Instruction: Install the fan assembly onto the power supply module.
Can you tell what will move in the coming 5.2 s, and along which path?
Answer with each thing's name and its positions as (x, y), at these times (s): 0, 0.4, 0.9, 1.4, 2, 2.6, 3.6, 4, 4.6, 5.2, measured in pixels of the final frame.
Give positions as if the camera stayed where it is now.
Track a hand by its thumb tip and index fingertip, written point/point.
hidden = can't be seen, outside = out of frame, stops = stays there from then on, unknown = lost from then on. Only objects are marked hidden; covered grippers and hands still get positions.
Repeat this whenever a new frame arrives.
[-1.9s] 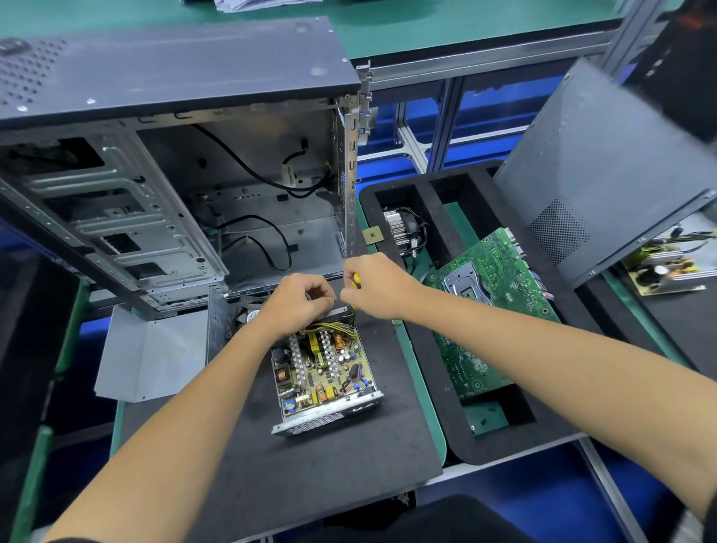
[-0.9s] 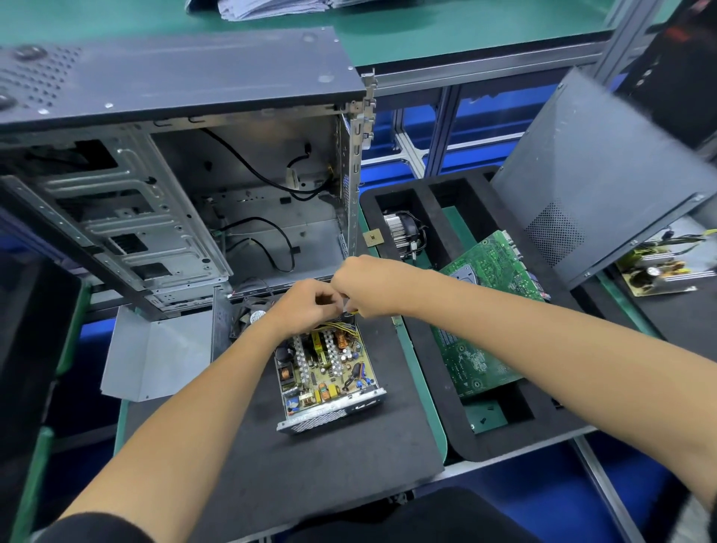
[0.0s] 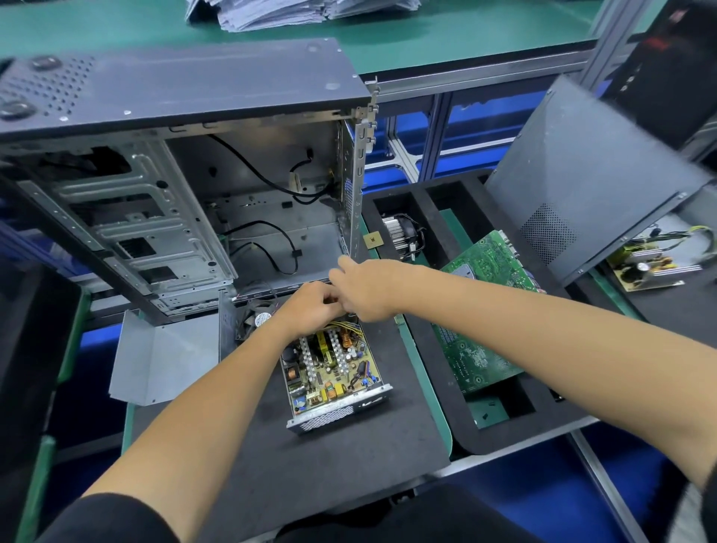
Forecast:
yellow and black screwdriver: hidden hidden hidden hidden hidden hidden (348, 293) (328, 302) (357, 276) (346, 276)
yellow and black cable bundle: (342, 326) (342, 326) (342, 326) (342, 326) (342, 326) (342, 326) (321, 326) (296, 331) (346, 261) (329, 268)
left hand: (346, 306)/(339, 316) (345, 305)/(337, 320) (345, 303)/(332, 312) (339, 306)/(330, 318) (340, 305)/(339, 323) (344, 306)/(327, 315) (310, 340)/(302, 318) (301, 336)/(304, 326) (335, 270)/(338, 252) (333, 319)/(335, 315)
right hand: (356, 297)/(347, 286) (359, 289)/(365, 296) (358, 289)/(362, 295) (373, 304)/(365, 303) (356, 287)/(359, 290) (364, 289)/(367, 294) (344, 301)/(351, 295) (323, 330)/(324, 304) (353, 288)/(371, 295) (350, 286)/(358, 299)

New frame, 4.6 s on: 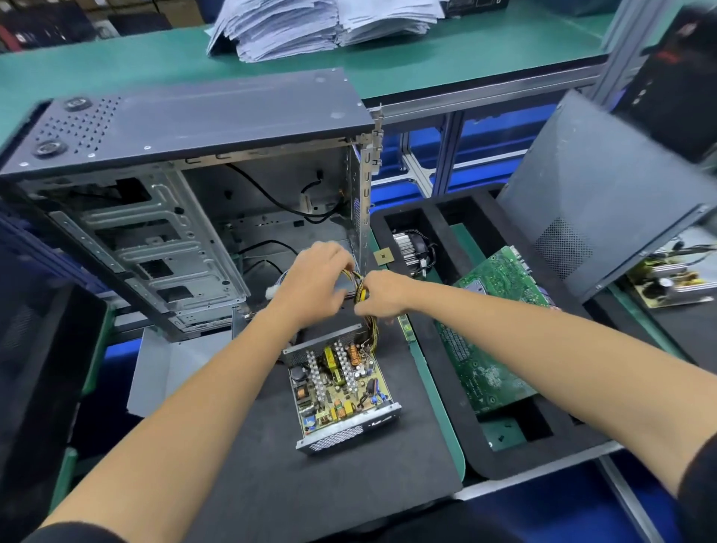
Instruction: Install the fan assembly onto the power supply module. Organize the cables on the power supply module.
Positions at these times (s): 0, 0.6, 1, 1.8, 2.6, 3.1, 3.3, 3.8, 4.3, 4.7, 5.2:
yellow and black screwdriver: (366, 294) (355, 295) (381, 308) (405, 316) (389, 310) (400, 309) (405, 309) (375, 302) (363, 298) (354, 293) (366, 290)
black cooling fan: hidden hidden hidden hidden hidden hidden hidden (285, 343) (280, 306) (291, 300) (293, 320)
yellow and black cable bundle: (354, 281) (339, 288) (327, 293) (333, 296) (333, 294) (329, 293) (331, 295) (327, 295) (338, 309) (324, 310) (324, 310)
left hand: (344, 288)/(347, 271) (343, 337)/(345, 334) (344, 340)/(348, 332) (352, 343)/(354, 334) (353, 347)/(352, 333) (353, 346)/(355, 333) (350, 334)/(337, 332) (278, 378)/(291, 313) (276, 337)/(287, 279) (304, 327)/(283, 241) (297, 329)/(291, 309)
right hand: (362, 306)/(380, 314) (359, 305)/(368, 317) (345, 309)/(356, 315) (364, 315)/(370, 320) (360, 328)/(374, 319) (359, 325)/(371, 314) (353, 308)/(371, 311) (342, 301)/(354, 307) (300, 288)/(320, 294) (300, 291)/(299, 279) (320, 257)/(322, 265)

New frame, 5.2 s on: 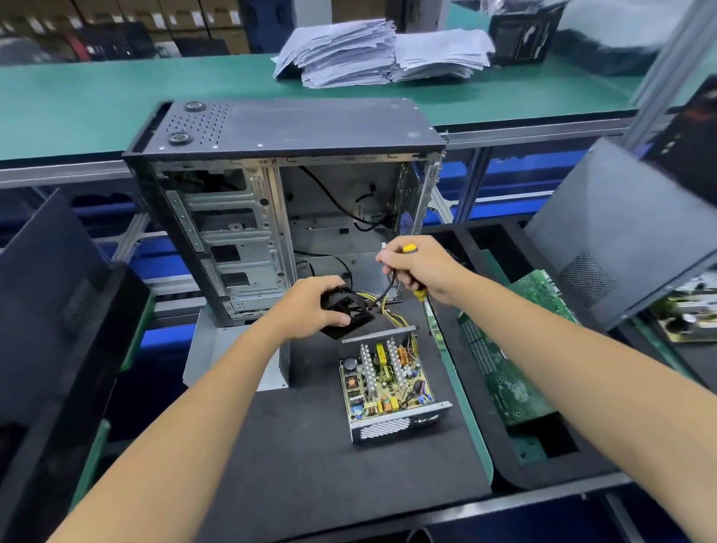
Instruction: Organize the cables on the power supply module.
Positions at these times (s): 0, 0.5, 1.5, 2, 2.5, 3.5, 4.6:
open metal power supply module: (389, 383) (389, 383) (389, 383) (389, 383) (389, 382) (389, 385) (392, 399)
yellow and black screwdriver: (419, 289) (441, 330) (406, 372) (398, 380) (396, 366) (456, 331) (396, 317)
black cooling fan: (345, 312) (360, 370) (380, 406) (379, 408) (379, 407) (378, 428) (378, 428)
yellow and black cable bundle: (379, 305) (379, 305) (379, 305) (379, 305) (379, 305) (379, 305) (389, 295)
left hand: (350, 320)/(347, 300) (379, 368)/(369, 348) (381, 404)/(385, 396) (373, 408)/(370, 406) (370, 433)/(372, 409) (353, 335)/(338, 336) (385, 329)/(378, 326)
right hand: (380, 255)/(380, 263) (391, 341)/(394, 341) (400, 397)/(401, 394) (393, 404)/(401, 401) (389, 389)/(395, 388) (428, 341)/(428, 336) (391, 325)/(400, 321)

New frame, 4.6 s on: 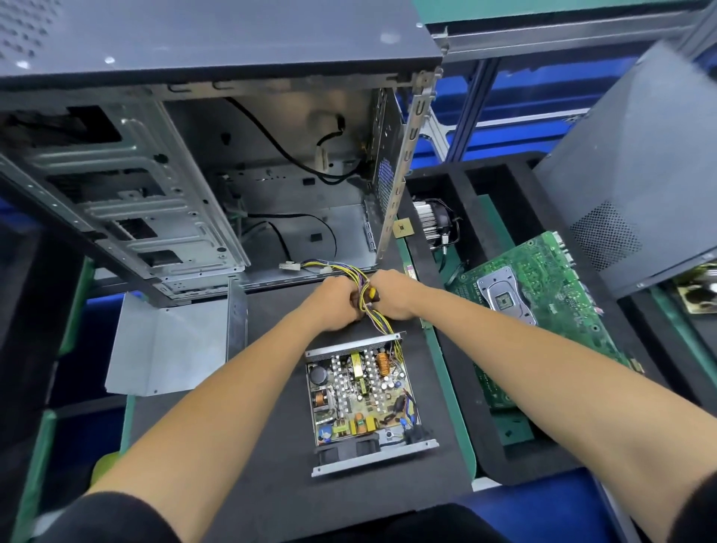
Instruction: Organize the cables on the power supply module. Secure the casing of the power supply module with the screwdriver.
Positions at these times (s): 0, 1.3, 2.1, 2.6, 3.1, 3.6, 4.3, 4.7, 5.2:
open metal power supply module: (365, 403) (365, 403) (370, 409) (357, 326) stops
yellow and black screwdriver: (374, 294) (408, 366) (337, 405) (333, 283) (325, 272) (299, 221) (330, 223) (344, 199) (327, 214)
black cooling fan: (347, 451) (347, 451) (352, 447) (330, 331) (327, 323) (332, 328) stops
yellow and black cable bundle: (360, 284) (345, 261) stops
left hand: (360, 309)/(350, 308) (329, 358)/(324, 365) (302, 377)/(307, 397) (285, 322)/(300, 328) (277, 311)/(289, 317) (285, 264)/(295, 265) (307, 270)/(322, 259) (315, 262)/(322, 263) (315, 258)/(318, 260)
right hand: (367, 303)/(378, 299) (317, 354)/(339, 352) (354, 435)/(353, 413) (326, 307)/(346, 306) (321, 302)/(316, 292) (263, 149)/(303, 184) (316, 152)/(343, 189) (345, 123)/(360, 163) (316, 141)/(336, 176)

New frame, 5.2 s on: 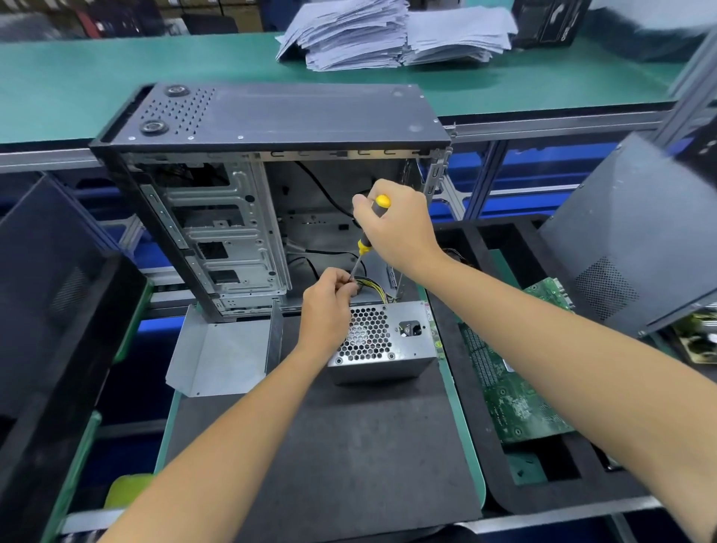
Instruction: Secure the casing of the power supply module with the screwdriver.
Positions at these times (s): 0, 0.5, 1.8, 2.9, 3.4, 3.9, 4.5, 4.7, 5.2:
open metal power supply module: (382, 340) (382, 340) (383, 348) (384, 369) (385, 369) (382, 346) (369, 370) (367, 379) (369, 410)
yellow and black screwdriver: (365, 242) (355, 249) (369, 261) (433, 303) (413, 289) (369, 281) (374, 311) (366, 319) (377, 322)
black cooling fan: (360, 335) (360, 335) (361, 348) (363, 369) (362, 374) (360, 344) (346, 372) (343, 381) (343, 424)
left hand: (349, 282)/(352, 283) (352, 284)/(353, 286) (354, 336)/(357, 325) (351, 364)/(357, 353) (347, 368)/(353, 356) (352, 335)/(363, 332) (335, 360)/(352, 360) (329, 370)/(348, 368) (319, 418)/(326, 388)
right hand: (361, 191)/(374, 215) (337, 208)/(359, 224) (347, 226)/(370, 240) (402, 295)/(401, 308) (385, 302)/(379, 308) (359, 295)/(364, 295) (371, 318)/(375, 318) (360, 324)/(368, 322) (378, 326)/(376, 329)

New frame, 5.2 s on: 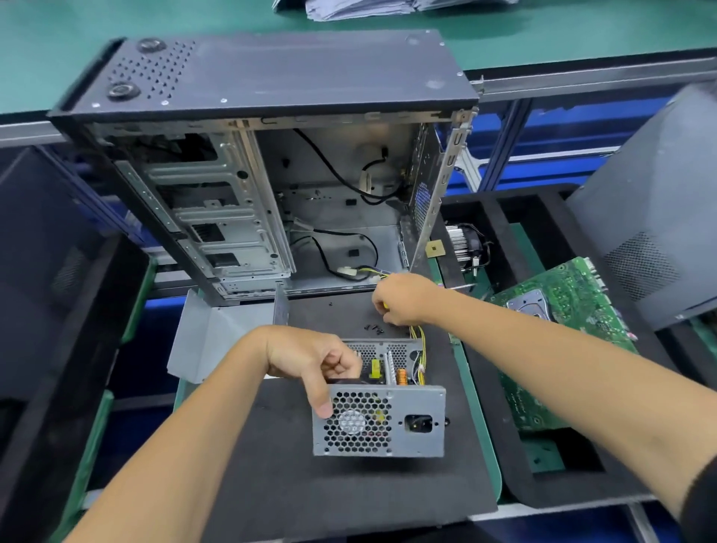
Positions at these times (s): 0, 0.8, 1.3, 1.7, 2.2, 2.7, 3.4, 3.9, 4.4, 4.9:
open metal power supply module: (380, 405) (379, 374) (377, 353) (378, 359) (377, 360) (378, 355) stops
yellow and black screwdriver: (388, 307) (364, 303) (341, 285) (343, 295) (337, 298) (343, 286) (342, 296) (347, 292) (338, 248) (349, 255)
black cooling fan: (352, 422) (351, 373) (352, 347) (352, 351) (352, 351) (353, 345) (354, 344) (352, 338) stops
left hand: (326, 414)/(333, 384) (339, 357)/(358, 349) (336, 324)/(337, 318) (329, 334)/(328, 328) (325, 326)/(327, 326) (326, 322)/(334, 321) (334, 314)/(342, 317) (335, 313)/(332, 297) (332, 304)/(338, 306) (325, 296)/(334, 300)
right hand: (389, 310)/(387, 314) (368, 305)/(359, 312) (319, 309)/(324, 308) (329, 313)/(325, 315) (311, 330)/(328, 319) (328, 308)/(326, 306) (332, 314)/(336, 309) (327, 312)/(340, 308) (321, 203)/(338, 219) (341, 217)/(358, 232)

